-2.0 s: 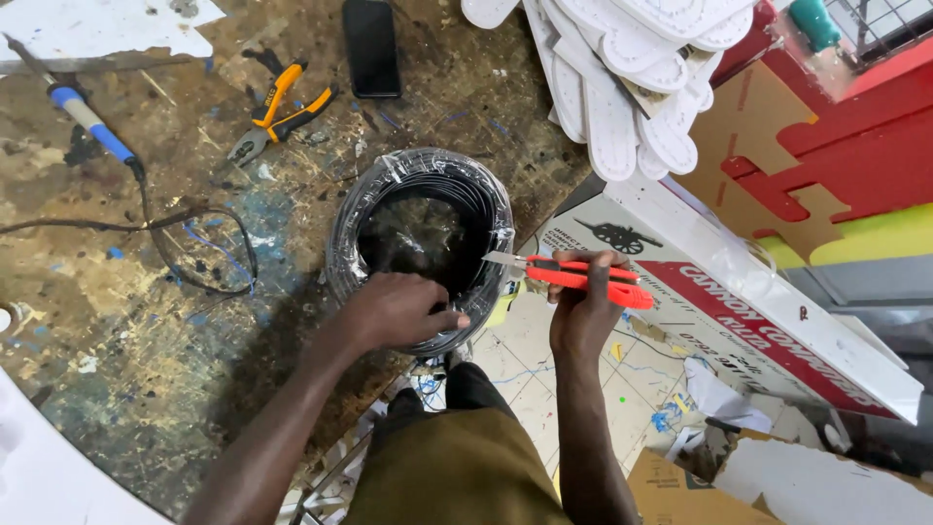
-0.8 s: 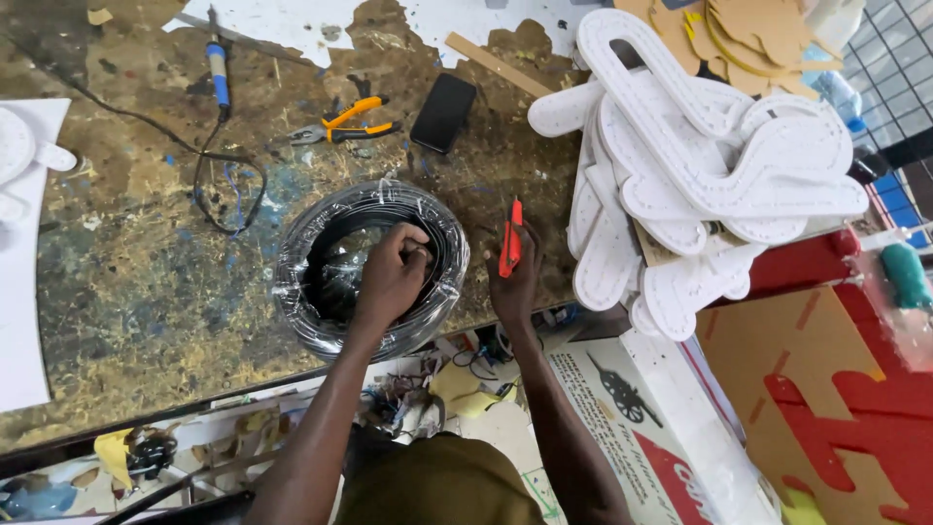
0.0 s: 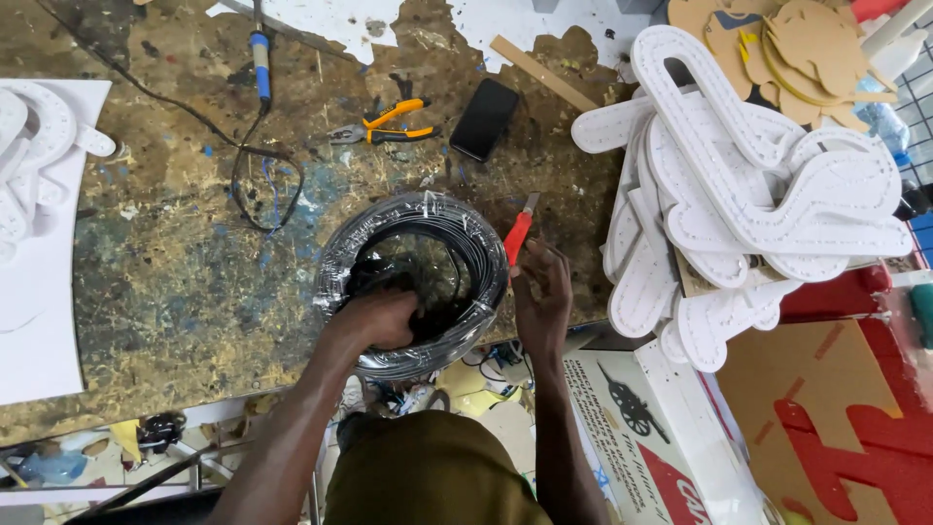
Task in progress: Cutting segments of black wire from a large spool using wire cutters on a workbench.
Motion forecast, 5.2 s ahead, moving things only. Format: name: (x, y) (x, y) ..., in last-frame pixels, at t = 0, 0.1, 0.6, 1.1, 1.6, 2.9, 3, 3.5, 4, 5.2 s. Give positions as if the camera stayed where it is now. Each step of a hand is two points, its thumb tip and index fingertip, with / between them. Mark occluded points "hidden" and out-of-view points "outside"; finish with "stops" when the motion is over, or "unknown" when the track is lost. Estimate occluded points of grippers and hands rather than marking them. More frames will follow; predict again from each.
plastic-wrapped coil of black wire: (413, 284) (414, 284) (412, 285) (415, 286) (415, 286) (382, 290) (378, 297) (407, 310) (409, 303) (417, 277)
loose length of black wire: hidden hidden hidden (262, 257) (193, 300) (204, 326) (224, 329) (225, 337) (224, 341) (179, 364)
left hand: (406, 336)/(409, 322) (402, 332)/(406, 320) (406, 306)/(430, 292) (293, 294)/(283, 268) outside/(25, 277) (72, 295)/(98, 331) (131, 309)/(151, 333) (267, 379)/(257, 366) (372, 373)/(319, 313) (331, 266)/(342, 247)
right hand: (517, 266)/(529, 243) (518, 265)/(527, 252) (530, 277)/(530, 265) (345, 337)/(321, 309) (442, 272)/(446, 265) (377, 336)/(384, 315) (374, 355)/(391, 333) (381, 440)/(408, 379) (453, 383)/(494, 350) (308, 266)/(343, 242)

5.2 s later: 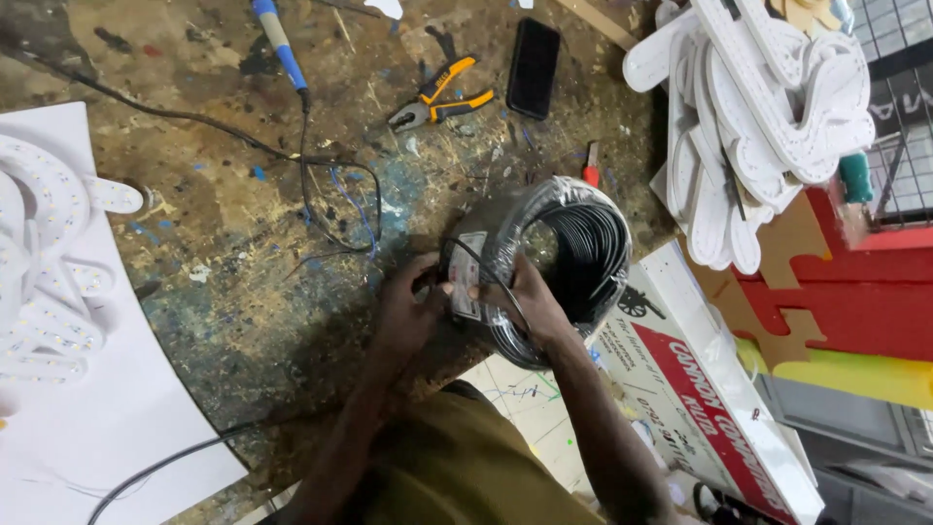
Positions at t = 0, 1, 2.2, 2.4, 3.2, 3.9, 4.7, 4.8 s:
plastic-wrapped coil of black wire: (542, 270) (575, 278) (542, 272) stops
red utility knife: (590, 172) (592, 180) (389, 311) (392, 324) (410, 337) (421, 387) (433, 418) (432, 414)
loose length of black wire: (233, 432) (233, 432) (439, 380) (399, 381) (381, 348) (386, 406) (387, 388) (387, 388)
left hand: (451, 279)/(444, 253) (541, 318)/(545, 302) (433, 409)/(440, 401) (397, 388)/(406, 374) (367, 331)/(354, 330) (383, 415)/(401, 394) (386, 482)/(396, 461) (387, 486)/(395, 464)
right hand: (465, 294)/(474, 256) (589, 182)/(599, 171) (384, 333)/(395, 311) (395, 340)/(393, 314) (400, 357)/(403, 327) (419, 405)/(401, 379) (426, 441)/(415, 419) (427, 439)/(417, 416)

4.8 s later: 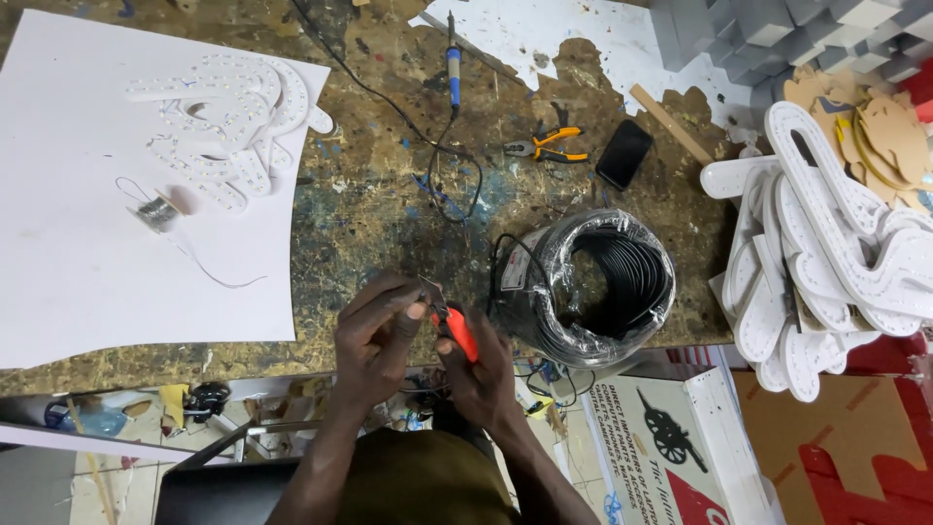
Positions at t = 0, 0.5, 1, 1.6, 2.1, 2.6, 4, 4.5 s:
red utility knife: (458, 330) (461, 336) (468, 338) (467, 342) (466, 342) (469, 334) (516, 353) (484, 352)
loose length of black wire: (427, 309) (432, 309) (445, 313) (441, 308) (441, 308) (447, 304) (444, 357) (451, 375)
left hand: (419, 301)/(432, 286) (424, 315)/(434, 298) (434, 319)/(445, 307) (436, 312)/(447, 315) (436, 314)/(443, 326) (440, 308)/(443, 329) (455, 312)/(457, 302) (466, 329)/(456, 316)
right hand: (446, 344)/(446, 322) (444, 350)/(442, 316) (452, 354)/(450, 339) (453, 360)/(450, 328) (450, 360)/(452, 351) (458, 353)/(457, 329) (517, 361)/(497, 320) (470, 368)/(465, 362)

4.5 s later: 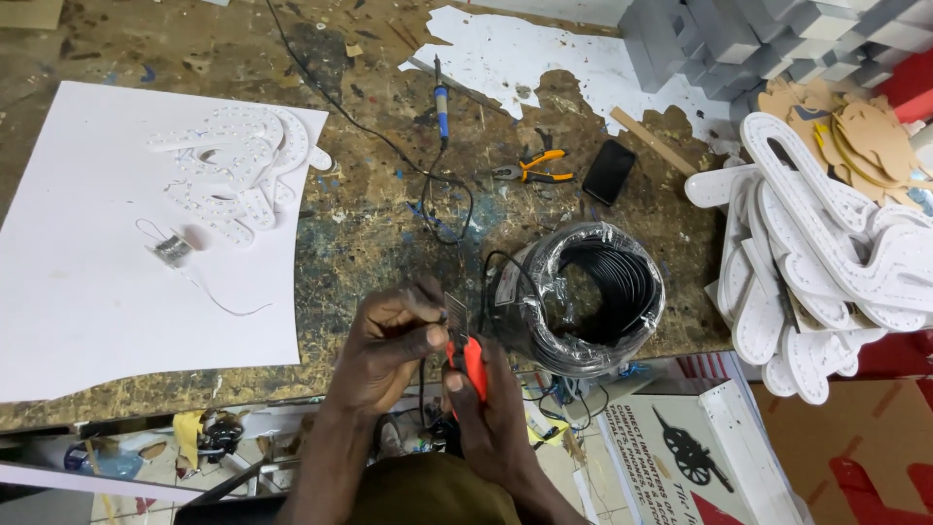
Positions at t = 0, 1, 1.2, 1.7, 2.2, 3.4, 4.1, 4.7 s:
red utility knife: (468, 360) (479, 368) (480, 364) (469, 366) (478, 359) (466, 363) (426, 275) hidden
loose length of black wire: (423, 372) (427, 381) (425, 378) (419, 373) (429, 365) (417, 364) (365, 370) (493, 327)
left hand: (446, 337)/(435, 324) (462, 342)/(453, 335) (463, 339)/(454, 334) (455, 331)/(446, 327) (454, 321)/(458, 307) (445, 318)/(445, 319) (372, 283)/(376, 269) (454, 222)/(448, 213)
right hand: (454, 375)/(451, 372) (475, 376)/(457, 354) (472, 374)/(453, 348) (456, 376)/(456, 362) (467, 369)/(457, 349) (453, 373)/(448, 365) (412, 292)/(425, 259) (508, 195)/(503, 162)

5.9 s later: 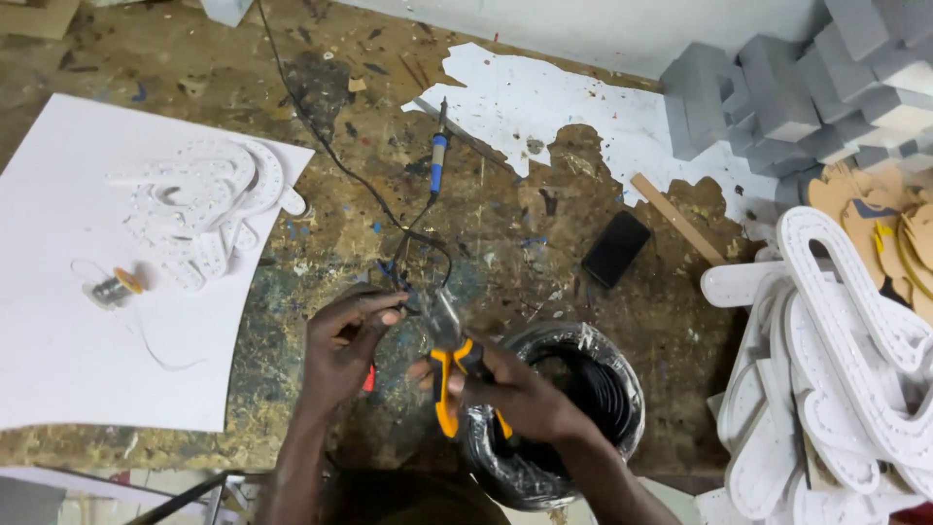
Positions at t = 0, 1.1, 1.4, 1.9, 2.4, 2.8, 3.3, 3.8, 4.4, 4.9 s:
orange and black pliers: (455, 362) outside outside outside outside (271, 516) (270, 499) outside outside outside
loose length of black wire: (407, 306) outside outside outside outside outside outside outside outside outside
left hand: (389, 312)/(405, 297) (226, 509)/(257, 522) outside (202, 513)/outside (251, 495)/(277, 494) (267, 468)/(276, 495) (278, 442)/(293, 450) (242, 373)/(245, 395) (278, 486)/(299, 485) (251, 484)/(268, 514)
right hand: (448, 383)/(425, 344) outside/(279, 520) outside outside (244, 519)/(271, 492) (272, 496)/(292, 477) (271, 487)/(301, 448) (244, 518)/(252, 501) outside/(262, 512) outside/(275, 508)

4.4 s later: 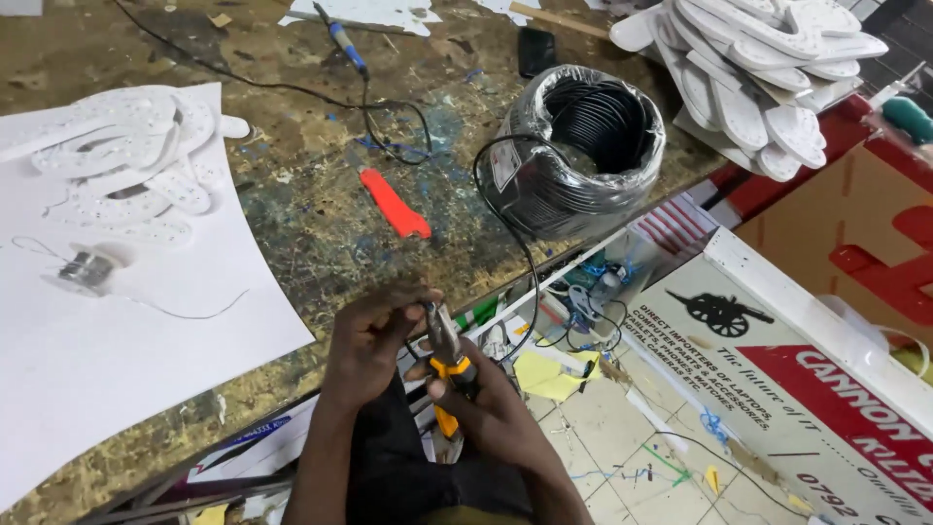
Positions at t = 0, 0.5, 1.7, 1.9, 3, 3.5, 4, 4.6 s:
orange and black pliers: (449, 365) (452, 373) (331, 280) (388, 297) (409, 244) (425, 302) (475, 302) (516, 286)
loose length of black wire: (510, 353) (496, 345) (490, 315) (505, 341) (518, 329) (398, 266) (429, 342) (461, 277)
left hand: (420, 304)/(438, 295) (393, 320)/(433, 315) (239, 191)/(260, 182) (343, 255)/(353, 233) (363, 183)/(376, 182) (318, 133)/(332, 134) (414, 238)/(432, 226) (445, 282)/(462, 277)
right hand: (427, 380)/(420, 351) (437, 391)/(426, 354) (361, 300)/(351, 294) (374, 315)/(355, 244) (399, 306)/(410, 242) (419, 317)/(424, 264) (459, 319)/(463, 297) (471, 292)/(499, 262)

